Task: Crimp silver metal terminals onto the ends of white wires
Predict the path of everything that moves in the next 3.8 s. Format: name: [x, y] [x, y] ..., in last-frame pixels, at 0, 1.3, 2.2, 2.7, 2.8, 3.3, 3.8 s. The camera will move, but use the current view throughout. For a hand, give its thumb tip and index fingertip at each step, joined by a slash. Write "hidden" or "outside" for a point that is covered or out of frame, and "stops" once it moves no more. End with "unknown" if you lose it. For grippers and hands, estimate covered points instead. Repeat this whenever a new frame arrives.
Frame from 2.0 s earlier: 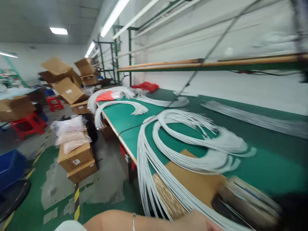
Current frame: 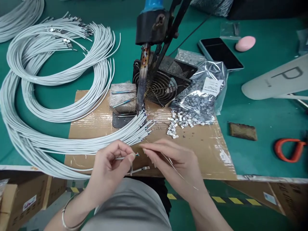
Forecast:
white wire: [120, 158] [120, 156] [120, 154] [122, 155] [123, 155] [122, 154] [122, 146]
small silver metal terminal: hidden [147, 153] [145, 152] [141, 153] [142, 153] [141, 151] [142, 140]
thin solder wire: [176, 169] [182, 169] [176, 167] [179, 168] [180, 168] [177, 167] [179, 161]
left hand: [133, 152]/[132, 159] [131, 149]/[130, 156] [131, 147]/[128, 154] [136, 153]/[133, 157] [136, 152]/[133, 157] [136, 151]/[134, 156] [132, 144]/[133, 146]
right hand: [146, 150]/[137, 148] [147, 150]/[143, 151] [145, 147]/[143, 148] [142, 147]/[141, 150] [141, 147]/[141, 150] [142, 148]/[141, 150] [164, 142]/[158, 137]

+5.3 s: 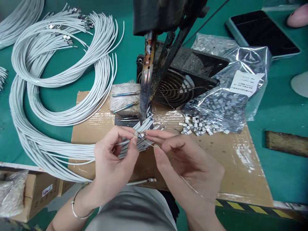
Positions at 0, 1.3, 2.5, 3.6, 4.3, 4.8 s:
white wire: [122, 142] [123, 137] [121, 133] stops
small silver metal terminal: [142, 135] [143, 128] [144, 124] stops
thin solder wire: [182, 177] [186, 170] [186, 166] [183, 165] stops
left hand: [134, 138]/[135, 143] [137, 131]/[135, 136] [135, 126]/[136, 130] stops
right hand: [152, 149]/[161, 158] [154, 138]/[160, 149] [155, 135]/[161, 145] [154, 134]/[159, 145] [150, 138]/[158, 146] [155, 134]/[160, 144]

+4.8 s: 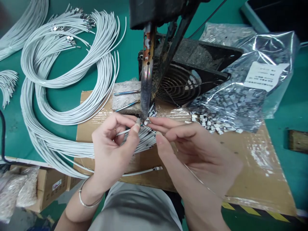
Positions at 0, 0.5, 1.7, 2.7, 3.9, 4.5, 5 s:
white wire: [123, 132] [122, 133] [123, 134] [123, 134] [142, 193] [151, 189] [151, 189]
white wire: hidden hidden hidden hidden hidden [132, 157] [141, 181]
small silver metal terminal: [147, 121] [146, 122] [147, 123] [147, 125] [165, 202] [164, 188] [164, 188]
thin solder wire: [188, 167] [187, 167] [186, 168] [185, 169] [295, 173] [272, 197] [236, 187]
left hand: [138, 126]/[138, 130] [139, 126]/[137, 130] [139, 127]/[138, 133] [138, 127]/[139, 132] [149, 192]/[154, 200] [117, 161]/[125, 162] [136, 177]/[140, 184]
right hand: [157, 134]/[162, 144] [154, 136]/[161, 144] [154, 137]/[159, 143] [152, 138]/[155, 140] outside/[243, 143] [239, 147]/[211, 149] [196, 146]/[194, 147]

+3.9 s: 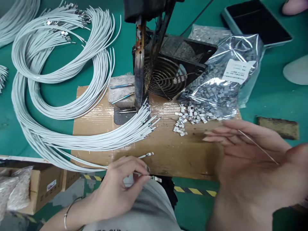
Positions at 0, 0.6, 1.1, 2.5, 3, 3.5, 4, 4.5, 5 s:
white wire: [137, 173] [144, 163] stops
white wire: hidden [128, 147] [137, 168] [126, 156] [127, 160] [128, 162] [125, 157] stops
small silver metal terminal: [157, 179] [155, 165] stops
small silver metal terminal: hidden hidden [183, 131] [146, 155] [148, 160] [149, 159] [144, 154] [147, 153] [155, 151]
thin solder wire: [257, 146] [242, 168] [216, 165] [183, 176] [184, 167] [186, 173] [177, 177] [182, 168] [188, 165]
left hand: [144, 176]/[148, 182] [114, 151]/[122, 151] [132, 164]/[136, 170] [145, 149]/[138, 158] [146, 154]/[137, 163] [142, 151]/[139, 163] [140, 148]/[137, 153] stops
right hand: [299, 126]/[222, 126] [218, 130]/[197, 135] [185, 133]/[183, 135] [146, 151]/[141, 146] [144, 158]/[145, 161] [146, 153]/[145, 160] [147, 155]/[139, 154] [148, 152]/[145, 154] [154, 146]/[153, 147]

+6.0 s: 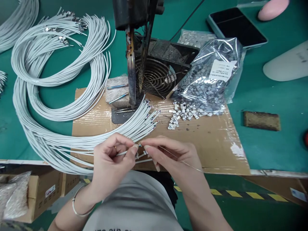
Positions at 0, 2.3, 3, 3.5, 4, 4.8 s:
white wire: [122, 153] [113, 150] [118, 149] [118, 146] [118, 147] [120, 148]
small silver metal terminal: [145, 151] hidden [140, 142] [143, 142] [138, 146] [141, 143]
left hand: [137, 147]/[133, 150] [136, 147]/[126, 147] [137, 145]/[130, 146] [132, 138]/[129, 144] [132, 139]/[130, 146] [136, 142]/[132, 148]

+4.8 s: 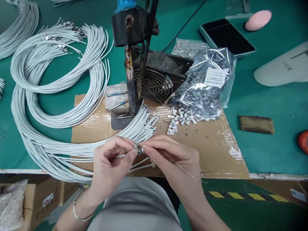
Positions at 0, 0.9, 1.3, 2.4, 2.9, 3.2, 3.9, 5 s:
white wire: [120, 156] [123, 152] [121, 145] [118, 129] stops
small silver metal terminal: [141, 150] [141, 148] [140, 139] [135, 119] stops
thin solder wire: [176, 164] [175, 163] [183, 165] [170, 148] [169, 144] stops
left hand: [136, 149]/[133, 156] [135, 148]/[133, 153] [134, 141]/[132, 145] [131, 122]/[129, 125] stops
right hand: [143, 146]/[139, 148] [144, 145]/[137, 143] [164, 137]/[152, 127] [145, 128]/[150, 135] [146, 125]/[149, 131] [145, 126]/[149, 132] [143, 127]/[148, 131] [143, 129]/[148, 132]

